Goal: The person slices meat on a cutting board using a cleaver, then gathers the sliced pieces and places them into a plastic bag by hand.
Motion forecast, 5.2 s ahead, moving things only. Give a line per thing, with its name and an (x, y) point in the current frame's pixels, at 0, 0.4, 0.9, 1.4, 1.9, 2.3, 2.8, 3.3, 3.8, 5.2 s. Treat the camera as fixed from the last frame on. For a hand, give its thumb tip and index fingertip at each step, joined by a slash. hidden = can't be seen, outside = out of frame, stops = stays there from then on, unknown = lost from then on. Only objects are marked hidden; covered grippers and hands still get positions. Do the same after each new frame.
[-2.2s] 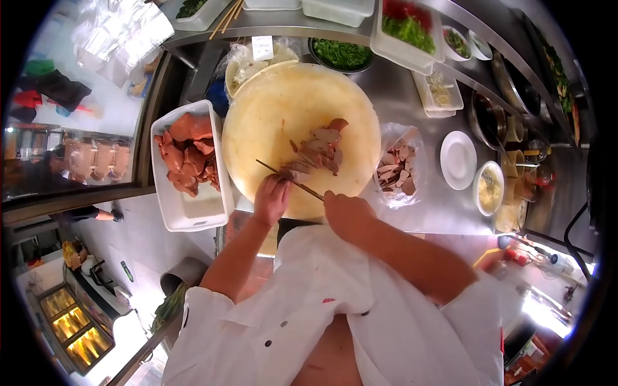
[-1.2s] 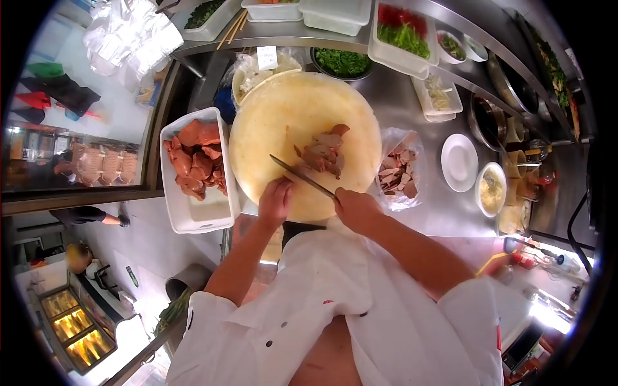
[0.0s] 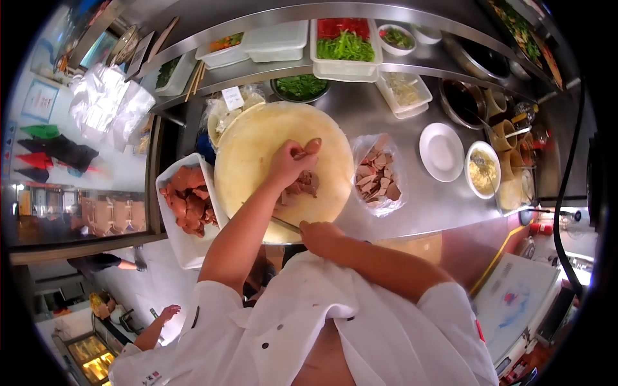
steel cleaver: (284, 224) (294, 185) (294, 196) (285, 207) (284, 206) (282, 206) (273, 200) (274, 201) (272, 201) (275, 206)
reddish-brown meat chunk: (310, 148) (256, 193) (278, 209) (278, 207) (279, 207) (275, 208) (277, 208) (277, 210) (275, 211) (275, 215)
left hand: (314, 159)/(303, 153) (260, 200)/(250, 190) (282, 222)/(274, 213) (278, 213)/(277, 208) (281, 215)/(281, 209) (281, 216)/(279, 209) (280, 214)/(281, 208) (281, 213)/(279, 208) (281, 214)/(278, 208) (274, 219)/(272, 212)
right hand: (308, 236)/(309, 231) (324, 202)/(333, 200) (326, 218)/(335, 217) (319, 225)/(327, 221) (326, 223)/(330, 217) (317, 218)/(325, 214) (305, 212)/(312, 208) (306, 213)/(315, 209) (303, 214)/(311, 210) (306, 218)/(314, 215)

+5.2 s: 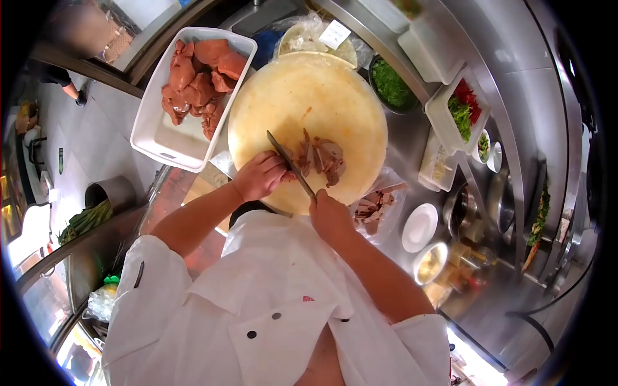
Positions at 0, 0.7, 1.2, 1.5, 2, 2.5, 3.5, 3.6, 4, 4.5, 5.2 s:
steel cleaver: (292, 165) (290, 166) (292, 168) (287, 165) (292, 173) (286, 164) (283, 162) (283, 163) (294, 179) (280, 161) (291, 174)
right hand: (313, 201)/(321, 204) (311, 204)/(320, 207) (315, 207)/(326, 212) (308, 202)/(317, 206) (318, 212)/(325, 214) (305, 203)/(313, 205) (306, 206)/(311, 198) (305, 203)/(310, 190) (318, 221)/(323, 222) (300, 202)/(306, 201) (314, 218)/(318, 218)

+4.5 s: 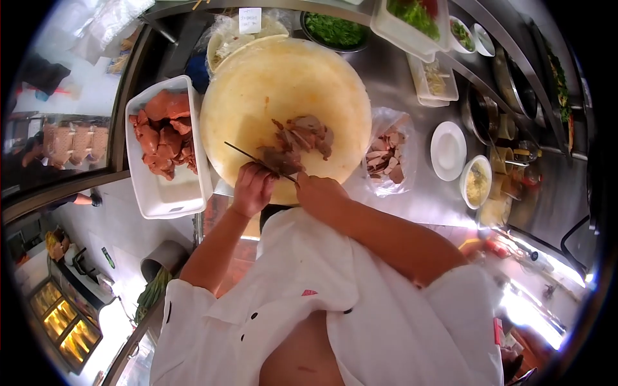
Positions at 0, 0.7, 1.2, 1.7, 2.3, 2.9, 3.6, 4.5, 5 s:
steel cleaver: (263, 162) (273, 171) (261, 158) (292, 150) (306, 153) (308, 158) (297, 167) (282, 173) (272, 164)
reddish-brown meat chunk: (269, 172) (268, 175) (267, 174) (271, 175) (267, 168) (257, 164) (259, 157) (253, 162) (253, 163)
left hand: (269, 176)/(270, 171) (269, 178)/(269, 172) (268, 177)/(269, 173) (271, 180)/(272, 168) (260, 161)/(258, 160) (251, 166)/(249, 164) (257, 169)/(254, 168) (257, 170)/(254, 168) (251, 175)/(252, 171)
right hand: (302, 190)/(308, 186) (315, 201)/(321, 198) (297, 185)/(304, 181) (323, 176)/(333, 177) (332, 191)/(341, 192) (335, 197)/(343, 199) (325, 202)/(336, 203) (311, 205)/(322, 204) (301, 192)/(311, 193)

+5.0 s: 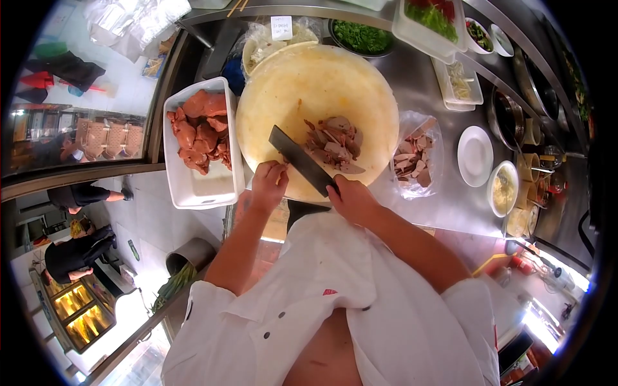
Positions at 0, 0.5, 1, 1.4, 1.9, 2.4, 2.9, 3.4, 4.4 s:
steel cleaver: (302, 160) (299, 170) (310, 174) (305, 172) (346, 189) (361, 179) (342, 166) (315, 162) (291, 152)
small meat piece: hidden hidden (293, 153) (293, 153) (293, 153) (298, 150) (301, 168) (303, 164) (299, 162)
left hand: (283, 172)/(284, 167) (279, 172)/(280, 166) (281, 174)/(282, 167) (272, 173)/(271, 168) (235, 61)/(239, 65) (298, 167)/(294, 150) (303, 178)/(299, 171) (305, 172)/(305, 166) (303, 170)/(305, 165)
right hand: (330, 188)/(339, 190) (336, 193)/(344, 192) (355, 196)/(353, 189) (353, 195)/(351, 188) (382, 215)/(388, 213) (387, 214)/(394, 214) (367, 202)/(375, 205) (344, 195)/(354, 198) (325, 180)/(333, 180)

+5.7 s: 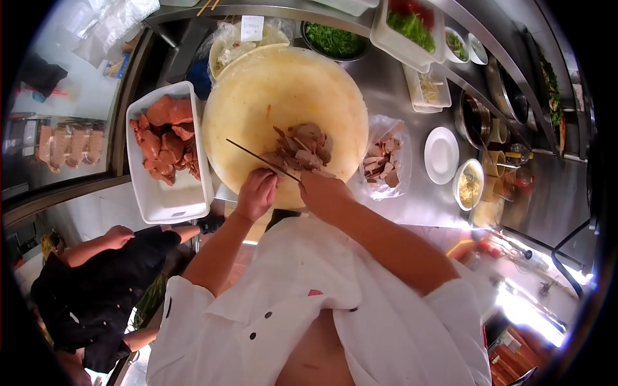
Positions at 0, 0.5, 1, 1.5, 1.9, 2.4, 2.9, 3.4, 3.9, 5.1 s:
steel cleaver: (265, 160) (266, 168) (262, 159) (291, 163) (283, 166) (273, 174) (253, 159) (273, 179) (259, 167) (303, 181)
left hand: (273, 182)/(276, 177) (272, 183)/(275, 178) (273, 183)/(275, 179) (274, 179)/(275, 169) (277, 187)/(268, 176) (267, 183)/(269, 177) (267, 182)/(269, 176) (268, 182)/(269, 178) (267, 183)/(268, 178) (299, 182)/(285, 140)
right hand: (303, 187)/(310, 185) (309, 203)/(309, 198) (298, 184)/(305, 183) (321, 197)/(329, 198) (312, 200)/(321, 200) (305, 205)/(313, 205) (286, 189)/(294, 186) (306, 211)/(316, 211) (297, 206)/(299, 200) (318, 209)/(325, 196)

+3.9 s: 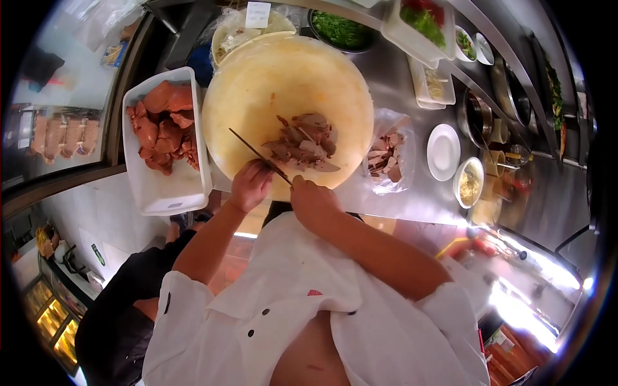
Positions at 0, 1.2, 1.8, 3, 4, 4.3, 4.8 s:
steel cleaver: (262, 157) (308, 173) (357, 178) (323, 146) (394, 177) (414, 185) (438, 174)
pile of meat slices: (305, 142) (310, 141) (306, 143) (309, 135) (389, 153) (400, 146) (386, 153)
left hand: (269, 174)/(271, 169) (304, 174)/(292, 129) (269, 147)/(250, 117) (320, 161)/(302, 121) (409, 178)/(394, 145) (418, 160)/(404, 138) (374, 164)/(375, 154)
right hand: (301, 198)/(302, 192) (323, 202)/(331, 189) (382, 218)/(388, 212) (323, 177)/(321, 187) (389, 209)/(388, 218) (414, 203)/(412, 210) (442, 206)/(442, 208)

